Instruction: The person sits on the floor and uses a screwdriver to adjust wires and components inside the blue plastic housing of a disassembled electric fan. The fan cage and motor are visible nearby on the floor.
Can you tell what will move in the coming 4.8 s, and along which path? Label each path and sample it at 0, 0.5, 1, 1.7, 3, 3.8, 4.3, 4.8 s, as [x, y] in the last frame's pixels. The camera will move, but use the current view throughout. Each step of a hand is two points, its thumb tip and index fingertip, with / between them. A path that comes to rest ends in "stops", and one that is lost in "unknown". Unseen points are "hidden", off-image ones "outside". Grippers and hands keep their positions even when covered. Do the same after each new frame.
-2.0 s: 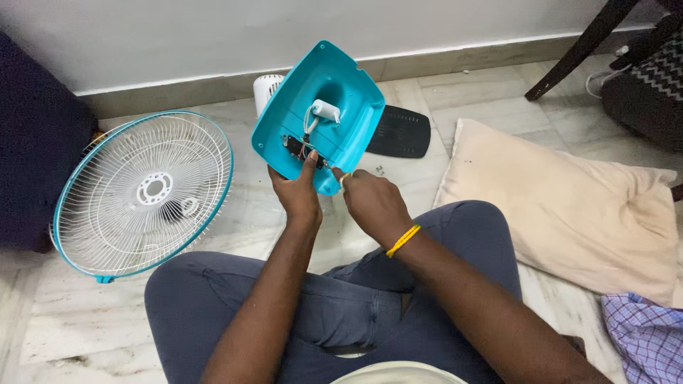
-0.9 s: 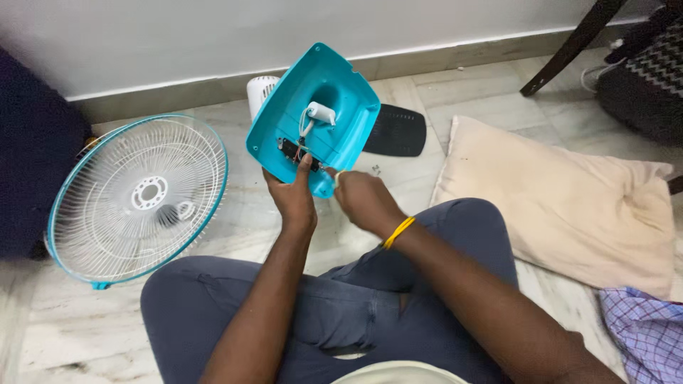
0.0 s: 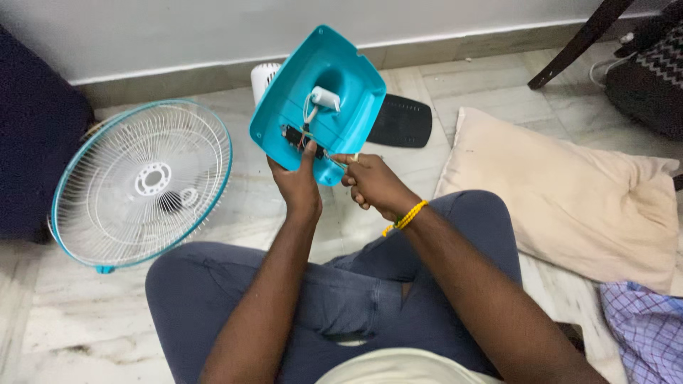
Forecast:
right hand: [350, 166]/[332, 158] [350, 167]/[332, 153] [350, 160]/[330, 157] [346, 163]/[331, 161] [344, 166]/[332, 160] [342, 164]/[334, 168] [335, 176]/[331, 162] [341, 168]/[332, 171]

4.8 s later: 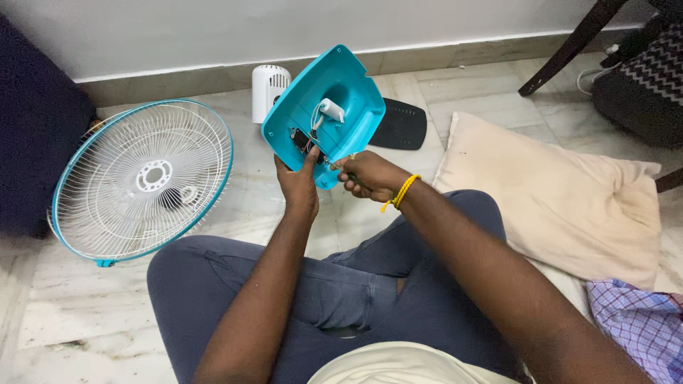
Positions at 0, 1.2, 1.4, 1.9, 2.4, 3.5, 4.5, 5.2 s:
blue plastic fan base housing with white motor: [323, 114] [323, 114] [324, 115] [328, 117] [323, 112] [312, 103] stops
green-handled screwdriver: [345, 173] [352, 180] [354, 181] [348, 179] [347, 170] [349, 159] stops
left hand: [316, 150]/[289, 138] [316, 149]/[288, 138] [316, 149]/[286, 135] [321, 152]/[293, 137] [317, 148]/[288, 135] [306, 141]/[275, 130] stops
right hand: [340, 168]/[331, 171] [341, 168]/[333, 175] [342, 169]/[334, 178] [341, 173]/[337, 175] [343, 177]/[333, 169] [345, 165]/[347, 156] stops

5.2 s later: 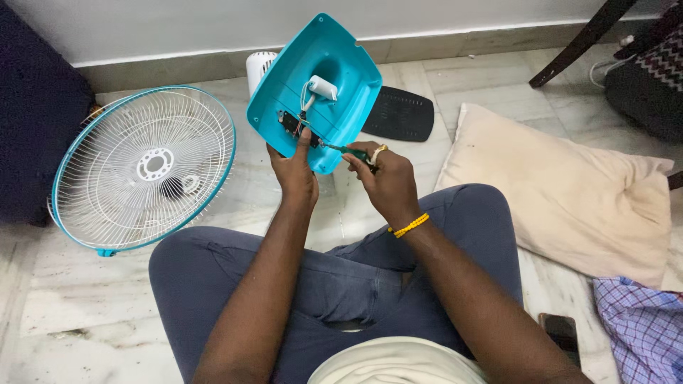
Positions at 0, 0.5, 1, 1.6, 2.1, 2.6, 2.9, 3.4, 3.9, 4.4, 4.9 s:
right hand: [347, 159]/[349, 150] [351, 159]/[348, 148] [349, 157]/[357, 146] [354, 153]/[353, 135] [356, 152]/[360, 139] [350, 151]/[355, 144] [346, 159]/[352, 153] [348, 161]/[354, 149] [349, 158]/[354, 149] [347, 157]/[353, 150] [351, 154]/[360, 143]

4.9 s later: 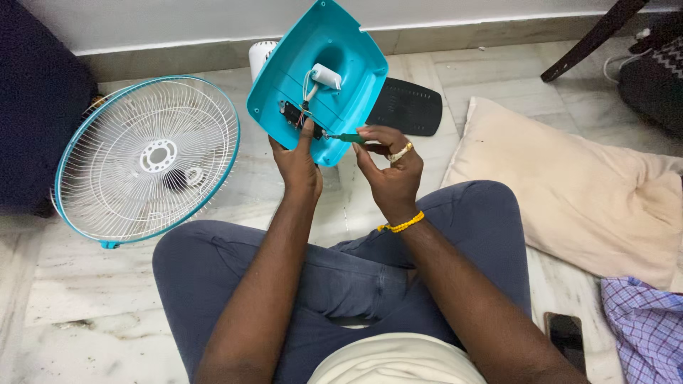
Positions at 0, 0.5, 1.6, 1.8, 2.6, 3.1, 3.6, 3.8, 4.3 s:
right hand: [355, 147]/[364, 136] [356, 149]/[362, 141] [353, 150]/[359, 141] [359, 147]/[358, 142] [362, 142]/[365, 129] [332, 142]/[338, 125] [325, 138]/[332, 133] [327, 141]/[326, 133] [327, 142]/[324, 133]

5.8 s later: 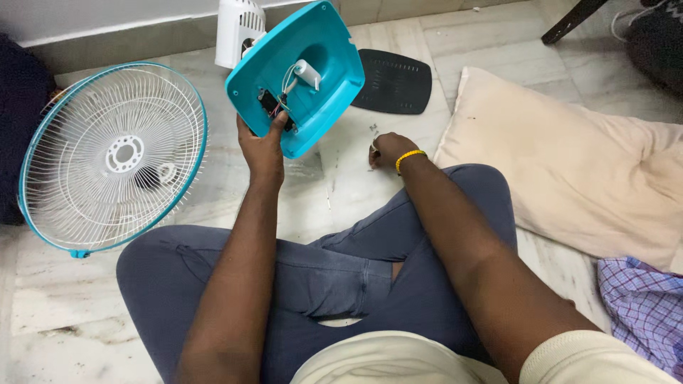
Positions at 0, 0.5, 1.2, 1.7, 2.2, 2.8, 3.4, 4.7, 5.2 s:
blue plastic fan base housing with white motor: [296, 77] [293, 79] [292, 81] [290, 82] [284, 79] [288, 80] [299, 87] stops
green-handled screwdriver: hidden hidden hidden hidden [366, 113] [340, 100] [303, 85] [298, 77] hidden
small metal screw: [370, 170] [370, 170] [358, 162] [349, 155] [337, 112] [308, 93] [267, 87] [261, 88] [261, 88]
right hand: [378, 166]/[374, 162] [380, 140]/[375, 142] [361, 168]/[361, 173] [353, 156]/[351, 154] [340, 115]/[343, 111] [312, 100]/[315, 94] [274, 89]/[278, 84] [270, 92]/[275, 93] [268, 88]/[272, 87]

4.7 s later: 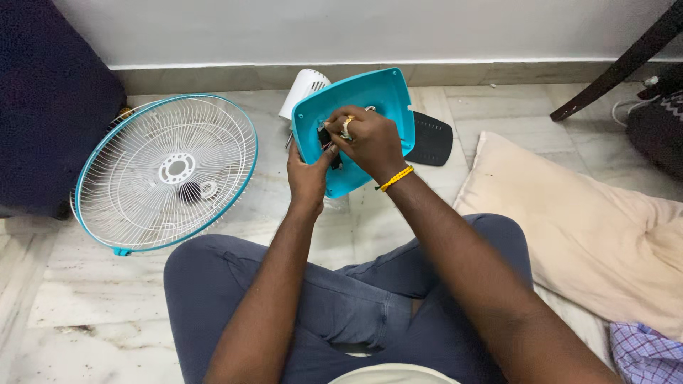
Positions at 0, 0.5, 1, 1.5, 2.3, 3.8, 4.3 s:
left hand: [336, 146]/[316, 127] [337, 147]/[317, 130] [338, 146]/[316, 127] [337, 145]/[319, 129] [319, 135]/[316, 126] stops

